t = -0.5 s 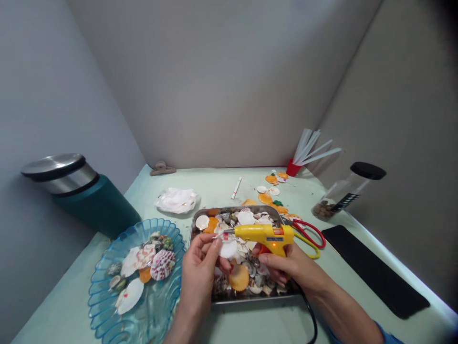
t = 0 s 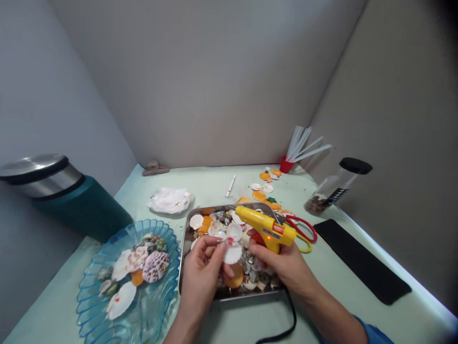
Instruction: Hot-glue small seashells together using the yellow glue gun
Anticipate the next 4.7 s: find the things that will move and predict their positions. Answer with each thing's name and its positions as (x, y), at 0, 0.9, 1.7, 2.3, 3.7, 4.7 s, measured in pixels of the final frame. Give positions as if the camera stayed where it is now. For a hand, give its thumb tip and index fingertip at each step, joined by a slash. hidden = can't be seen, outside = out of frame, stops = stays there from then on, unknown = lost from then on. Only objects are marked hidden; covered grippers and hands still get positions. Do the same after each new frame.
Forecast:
yellow glue gun: (260, 231) (265, 226) (262, 228) (250, 246) (241, 257) (241, 259)
white seashell piece with red spot: (232, 251) (237, 255) (235, 256) (215, 240) stops
left hand: (228, 241)/(223, 246) (235, 245)/(231, 248) (233, 244)/(227, 250) (210, 235)/(207, 234) (209, 235)/(208, 230) (214, 237)/(216, 231)

